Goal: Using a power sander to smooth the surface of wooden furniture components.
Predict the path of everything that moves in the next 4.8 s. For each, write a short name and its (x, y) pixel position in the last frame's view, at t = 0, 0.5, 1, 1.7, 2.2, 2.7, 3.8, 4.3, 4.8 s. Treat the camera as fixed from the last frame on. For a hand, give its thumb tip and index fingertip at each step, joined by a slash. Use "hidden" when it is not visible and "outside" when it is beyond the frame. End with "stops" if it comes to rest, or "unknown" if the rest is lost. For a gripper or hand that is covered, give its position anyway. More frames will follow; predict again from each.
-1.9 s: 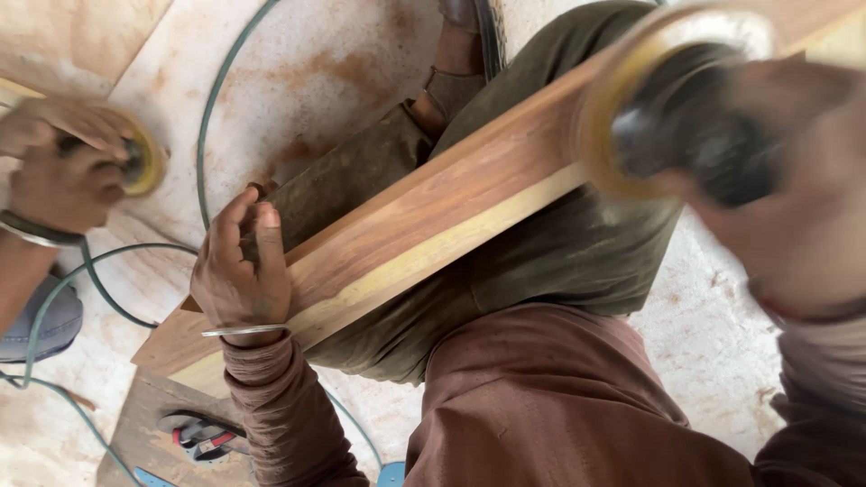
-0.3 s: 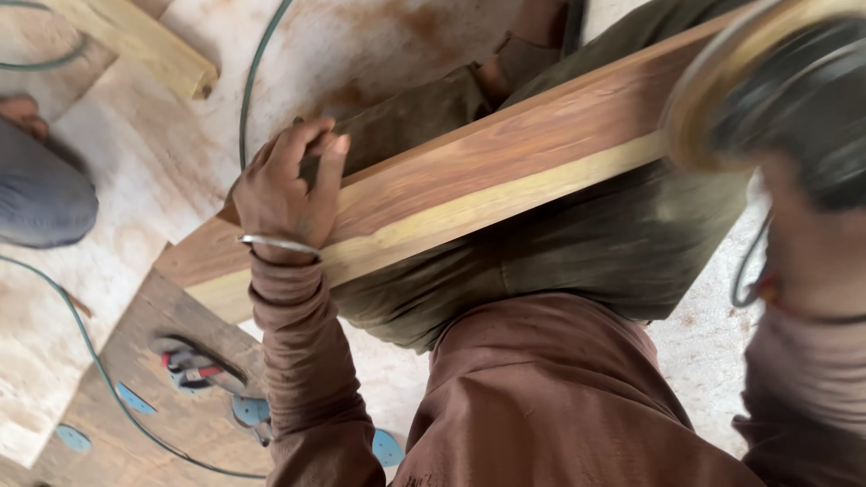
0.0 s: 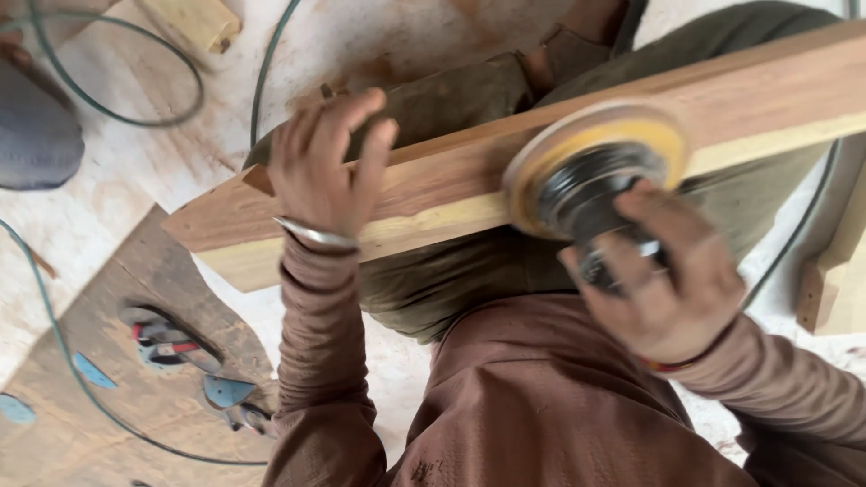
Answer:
black and yellow orbital sander: (599, 189) (384, 238) (306, 279) (292, 299) (245, 304) (198, 283) (686, 150) outside outside
long two-tone wooden furniture leg: (541, 169) (487, 165) (487, 165) (487, 165) (487, 165) (487, 165) (602, 156) (609, 147) (634, 148)
left hand: (386, 120)/(371, 104) (414, 337)/(389, 269) (322, 353)/(304, 302) (304, 314)/(280, 312) (250, 315)/(224, 320) (166, 336)/(152, 306) (418, 200)/(404, 161) (445, 183)/(421, 149) (446, 185)/(423, 151)
right hand: (573, 245)/(609, 226) (414, 287)/(394, 267) (327, 332)/(309, 302) (303, 362)/(270, 346) (257, 361)/(217, 346) (234, 318)/(205, 307) (658, 216)/(706, 163) unknown

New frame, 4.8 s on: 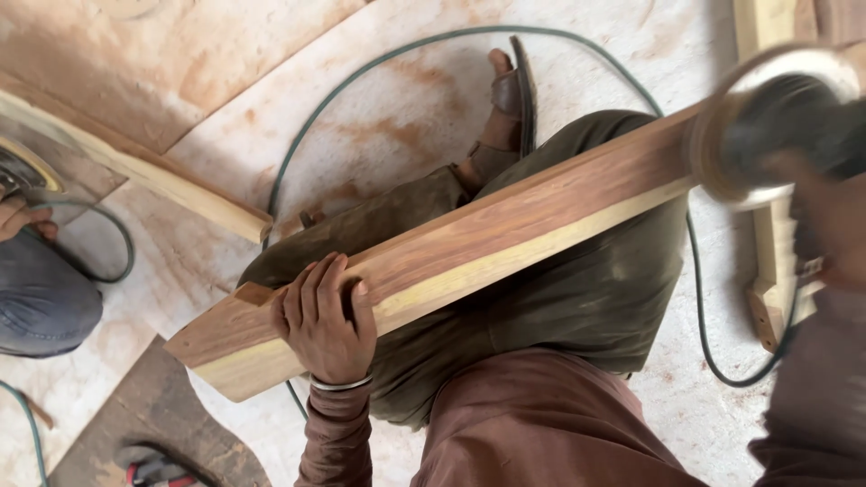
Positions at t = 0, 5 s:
long two-tone wooden furniture leg: (514, 227) (400, 216)
left hand: (358, 280)/(339, 257) (199, 396)/(206, 348)

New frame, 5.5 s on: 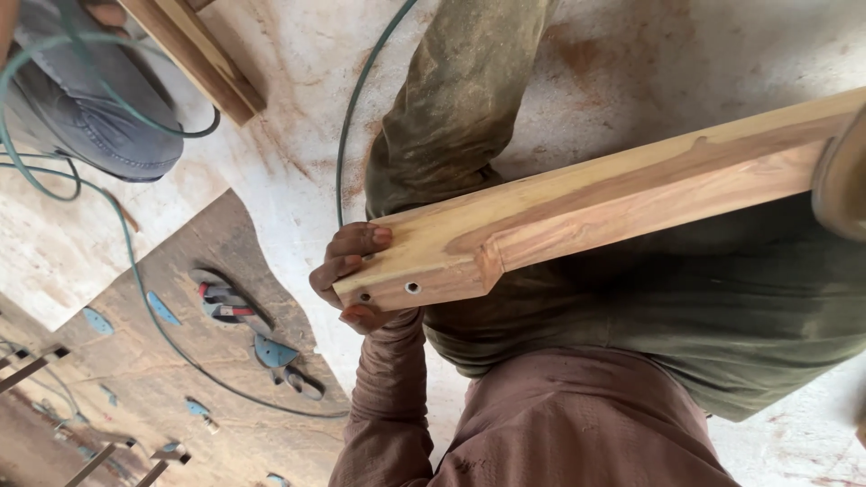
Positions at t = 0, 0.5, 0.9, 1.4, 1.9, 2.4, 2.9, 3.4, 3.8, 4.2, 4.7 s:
black and yellow orbital sander: hidden hidden (742, 198) (610, 240) (615, 238) (818, 202) (662, 243) (585, 257) (599, 247) (687, 217) (863, 163)
long two-tone wooden furniture leg: (629, 196) (647, 186) (635, 201) (644, 206) (627, 216) (630, 220) (635, 217) (660, 211) (651, 211) (643, 217) (645, 218)
left hand: (343, 317)/(356, 259) (337, 318)/(353, 253) (355, 321)/(369, 255) (361, 325)/(374, 258) stops

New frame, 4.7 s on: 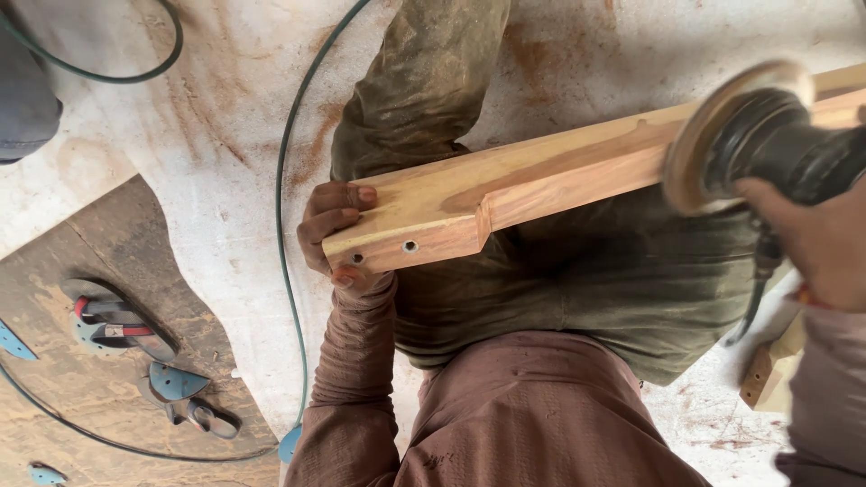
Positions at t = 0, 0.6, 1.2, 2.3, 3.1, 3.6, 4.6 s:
black and yellow orbital sander: (758, 142) (528, 244) (501, 266) (516, 292) (575, 314) (501, 267) (536, 309)
long two-tone wooden furniture leg: (616, 160) (625, 156) (601, 161) (635, 157) (638, 160) (655, 163) (658, 158)
right hand: (743, 194)/(800, 169) (534, 301)/(605, 210) (520, 332)/(573, 216) (548, 354)/(587, 239) (611, 360)/(621, 247) (557, 302)/(539, 171) (551, 363)/(634, 271)

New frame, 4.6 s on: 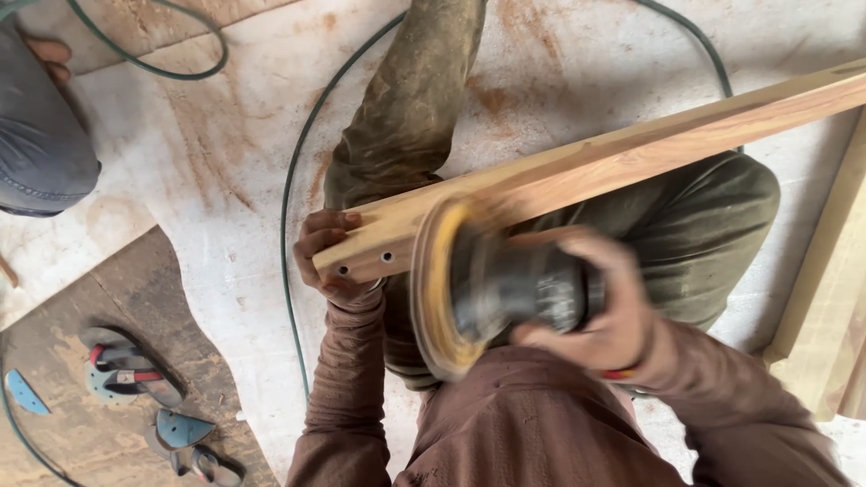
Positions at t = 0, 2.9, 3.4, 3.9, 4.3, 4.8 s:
black and yellow orbital sander: (498, 287) hidden (563, 185) (550, 195) (670, 116) (697, 114)
long two-tone wooden furniture leg: (595, 165) (586, 152) (616, 148) (601, 159) (585, 163) (585, 165)
left hand: (322, 288)/(338, 235) (274, 240)/(308, 218) (296, 239)/(327, 200) (315, 276)/(335, 225) (311, 285)/(332, 232) (309, 277)/(328, 224)

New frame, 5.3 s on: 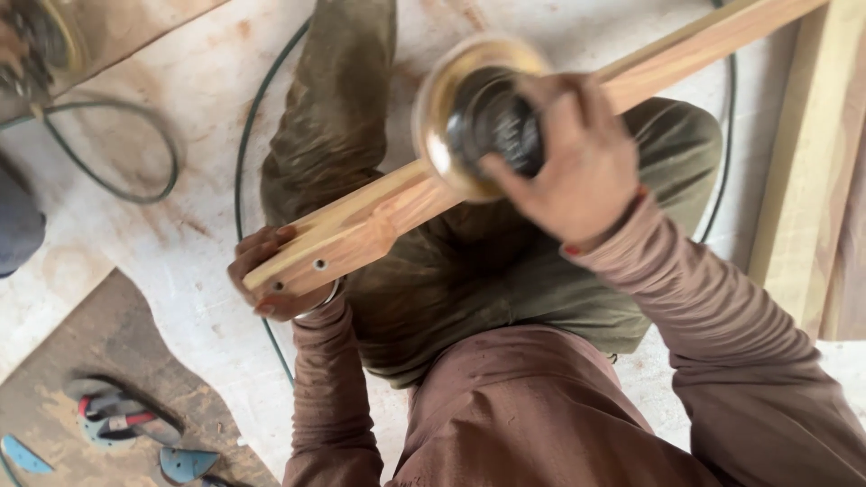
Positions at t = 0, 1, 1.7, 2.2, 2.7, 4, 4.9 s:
black and yellow orbital sander: (487, 122) (630, 65) (688, 36) (547, 98) (441, 131) (548, 121) (725, 27)
long two-tone wooden furniture leg: (528, 133) (525, 144) (534, 135) (527, 140) (521, 139) (521, 145) (513, 144)
left hand: (258, 310)/(270, 243) (254, 317)/(270, 251) (255, 309)/(271, 243) (261, 311)/(277, 246) (266, 308)/(280, 244) (267, 309)/(280, 247) (277, 305)/(291, 243)
right hand: (488, 152)/(537, 82) (638, 86)/(705, 17) (712, 50)/(757, 8) (550, 127)/(616, 55) (446, 174)/(480, 100) (563, 148)/(608, 90) (750, 18)/(743, 24)

